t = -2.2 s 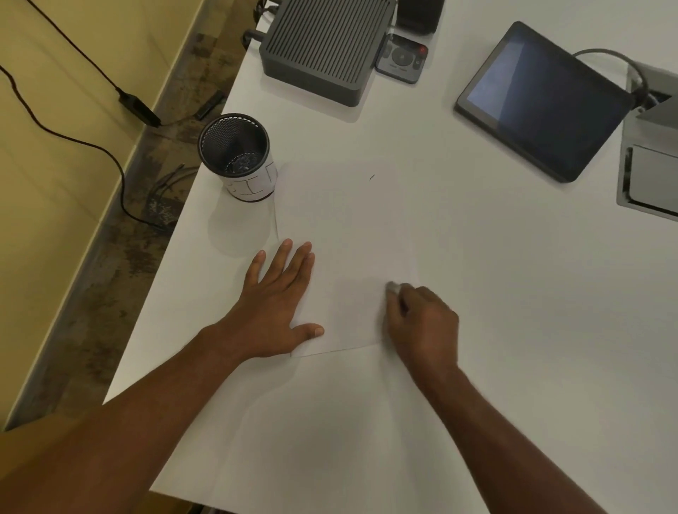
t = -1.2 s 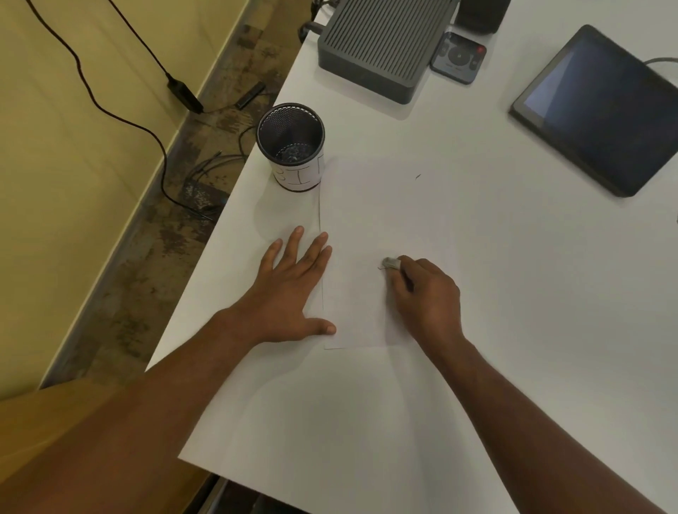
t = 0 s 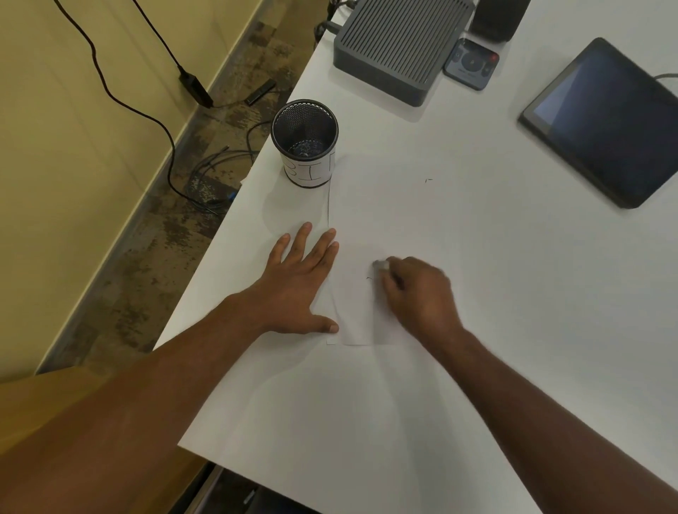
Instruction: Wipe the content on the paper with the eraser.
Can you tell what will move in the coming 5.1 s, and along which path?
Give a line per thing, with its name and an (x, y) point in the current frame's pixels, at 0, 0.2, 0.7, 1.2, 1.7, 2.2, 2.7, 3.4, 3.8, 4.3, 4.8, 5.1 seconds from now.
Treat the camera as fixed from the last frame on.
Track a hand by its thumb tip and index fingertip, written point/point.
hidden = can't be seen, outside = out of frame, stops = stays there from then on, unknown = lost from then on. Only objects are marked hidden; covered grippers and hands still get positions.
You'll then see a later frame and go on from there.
small grey-white eraser: (380, 265) (384, 267) (350, 290) (365, 279) (424, 264) (379, 292) (455, 268) (447, 295) (467, 300) (378, 296) (488, 241) (439, 232)
left hand: (340, 323)/(336, 239) (339, 299)/(344, 239) (340, 270)/(358, 239) (338, 274)/(356, 240) (346, 282)/(359, 240) (358, 302)/(364, 241) (360, 305)/(370, 246) (361, 306)/(370, 246) (360, 305)/(370, 245) (356, 310)/(370, 249) (354, 319)/(368, 257) (353, 320)/(367, 257)
right hand: (386, 271)/(398, 290) (389, 270)/(397, 290) (359, 295)/(359, 297) (367, 286)/(372, 303) (428, 265)/(429, 285) (397, 285)/(402, 302) (460, 267)/(463, 291) (449, 298)/(453, 321) (459, 302)/(461, 327) (386, 296)/(391, 315) (487, 235)/(483, 262) (445, 232)/(450, 249)

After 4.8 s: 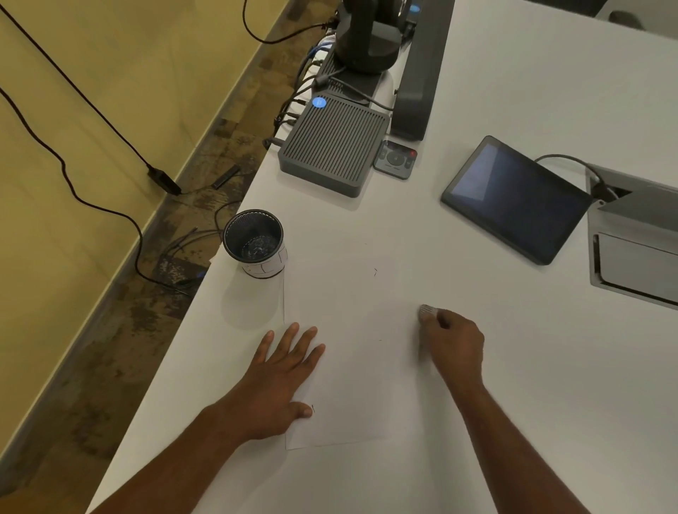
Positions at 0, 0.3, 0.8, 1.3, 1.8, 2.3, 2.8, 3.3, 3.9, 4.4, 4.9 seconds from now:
small grey-white eraser: (427, 312) (385, 308) (380, 301) (398, 299) (373, 297) (388, 265) (401, 301) (356, 367) (431, 313) (444, 321) (445, 321)
left hand: (316, 403)/(323, 339) (315, 404)/(323, 339) (315, 406)/(323, 341) (315, 403)/(322, 338) (315, 406)/(323, 340) (316, 405)/(323, 339) (316, 404)/(324, 340) (316, 405)/(323, 339) (315, 404)/(322, 340) (310, 382)/(301, 326) (302, 372)/(288, 331)
right hand: (425, 307)/(427, 332) (390, 307)/(396, 322) (384, 303)/(394, 322) (405, 297)/(413, 316) (381, 296)/(392, 313) (395, 265)/(407, 284) (397, 308)/(405, 327) (363, 368)/(372, 380) (432, 310)/(443, 338) (439, 330)/(443, 336) (387, 348)/(413, 333)

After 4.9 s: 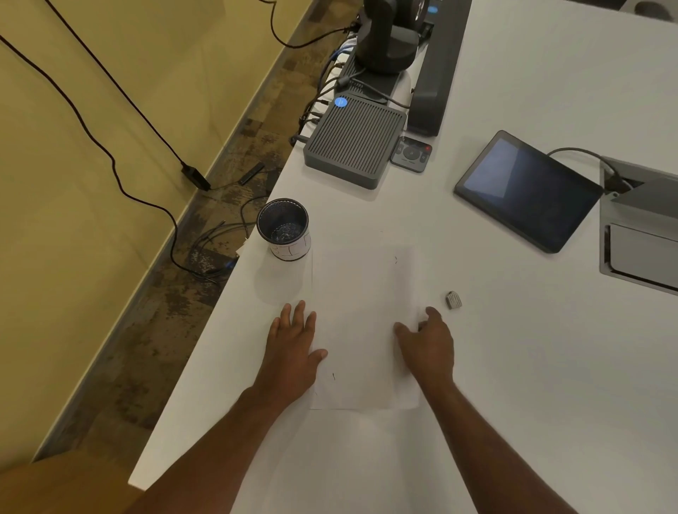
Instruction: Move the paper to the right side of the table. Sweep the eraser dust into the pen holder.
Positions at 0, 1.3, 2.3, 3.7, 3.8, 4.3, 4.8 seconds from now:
white sheet of paper: (368, 323) (443, 303) (474, 316) stops
black mesh pen holder with white label: (285, 228) (285, 228) (285, 228) (284, 225) (284, 224) (224, 221) (203, 254)
left hand: (324, 343)/(312, 307) (290, 342)/(287, 312) (294, 344)/(294, 325) (303, 246)/(259, 208) (304, 245)/(262, 207) (251, 233)/(206, 211) (231, 264)/(187, 244)
right hand: (400, 323)/(424, 312) (506, 292)/(494, 290) (427, 352)/(441, 339) (311, 364)/(349, 344) (288, 359)/(328, 340) (348, 248)/(376, 232) (302, 272)/(311, 252)

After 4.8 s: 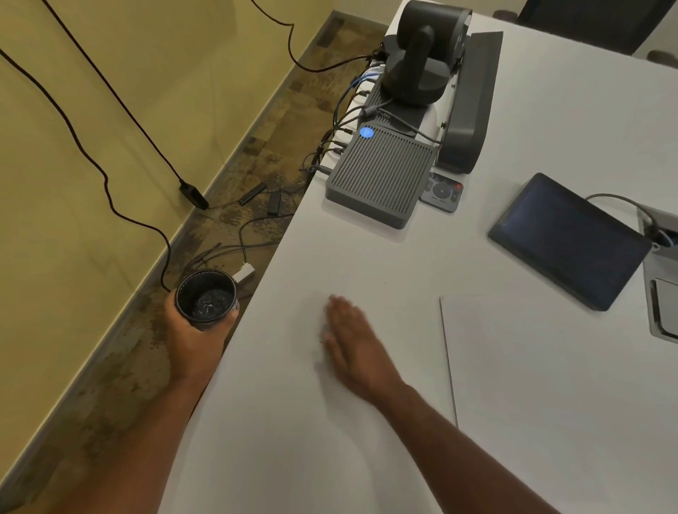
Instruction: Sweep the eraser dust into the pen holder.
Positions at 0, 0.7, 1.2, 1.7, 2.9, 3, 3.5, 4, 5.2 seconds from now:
black mesh pen holder with white label: (207, 299) (218, 302) (217, 305) (221, 303) (225, 299) (227, 299) (225, 302) (224, 303) (214, 319)
left hand: (239, 312)/(188, 286) (249, 316)/(199, 288) (245, 319)/(198, 292) (248, 320)/(199, 292) (250, 316)/(207, 288) (254, 319)/(208, 288) (247, 319)/(207, 290) (249, 322)/(208, 292) (244, 339)/(196, 305)
right hand: (328, 330)/(334, 301) (359, 318)/(385, 297) (345, 374)/(387, 354) (286, 363)/(318, 331) (260, 328)/(290, 302) (270, 341)/(308, 318) (253, 336)/(292, 314) (230, 347)/(272, 320) (321, 403)/(360, 381)

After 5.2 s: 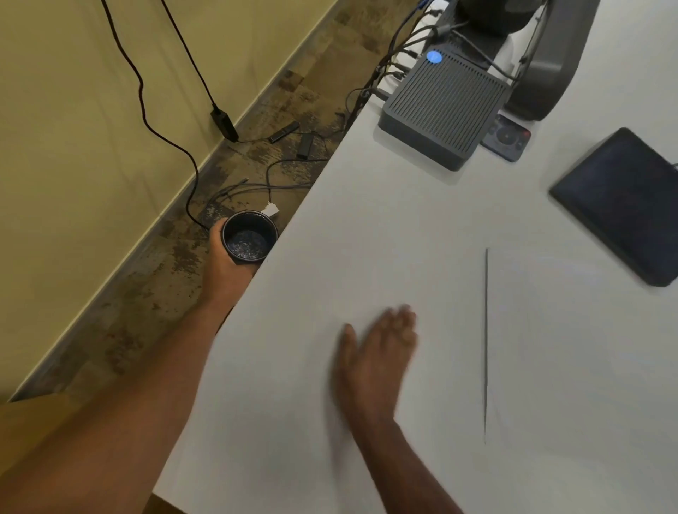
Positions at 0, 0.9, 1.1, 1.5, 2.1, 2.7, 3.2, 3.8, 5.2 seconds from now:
black mesh pen holder with white label: (249, 237) (248, 238) (249, 238) (249, 238) (248, 239) (249, 239) (251, 236) (241, 257) (243, 238)
left hand: (277, 261)/(232, 220) (275, 261)/(232, 221) (274, 260)/(231, 221) (273, 261)/(232, 222) (275, 262)/(231, 222) (276, 262)/(228, 227) (245, 263)/(225, 239) (267, 277)/(231, 240) (265, 259)/(223, 225)
right hand: (352, 330)/(392, 317) (325, 310)/(365, 291) (276, 304)/(313, 276) (267, 303)/(309, 275) (288, 303)/(325, 277) (247, 285)/(281, 257) (215, 274)/(232, 244) (260, 277)/(271, 248) (248, 293)/(260, 256)

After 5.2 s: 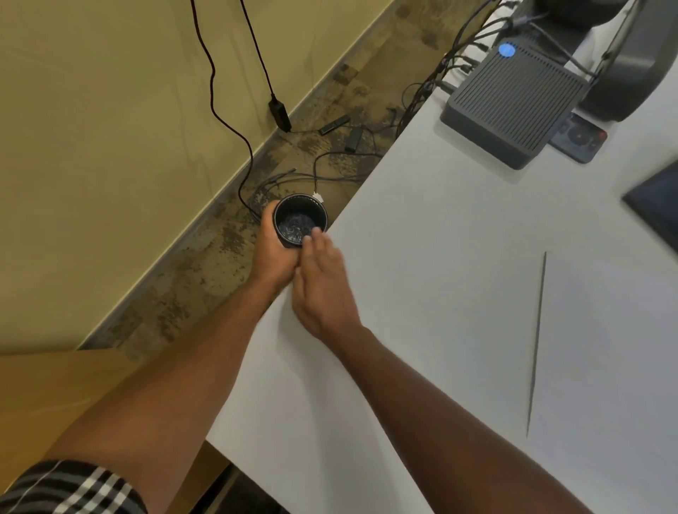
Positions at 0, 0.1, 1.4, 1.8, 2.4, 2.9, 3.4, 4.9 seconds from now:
black mesh pen holder with white label: (300, 220) (300, 221) (354, 331) (372, 357) (359, 334) (331, 283) (277, 230) (318, 197)
left hand: (319, 242)/(282, 206) (323, 245)/(283, 206) (383, 376)/(334, 305) (401, 402)/(353, 328) (385, 375)/(341, 307) (355, 315)/(312, 253) (306, 255)/(261, 209) (332, 209)/(305, 187)
right hand: (304, 270)/(316, 238) (337, 270)/(361, 243) (518, 457)/(493, 410) outside/(495, 489) (401, 408)/(421, 368) (360, 357)/(390, 330) (314, 403)/(365, 374) (320, 207)/(330, 181)

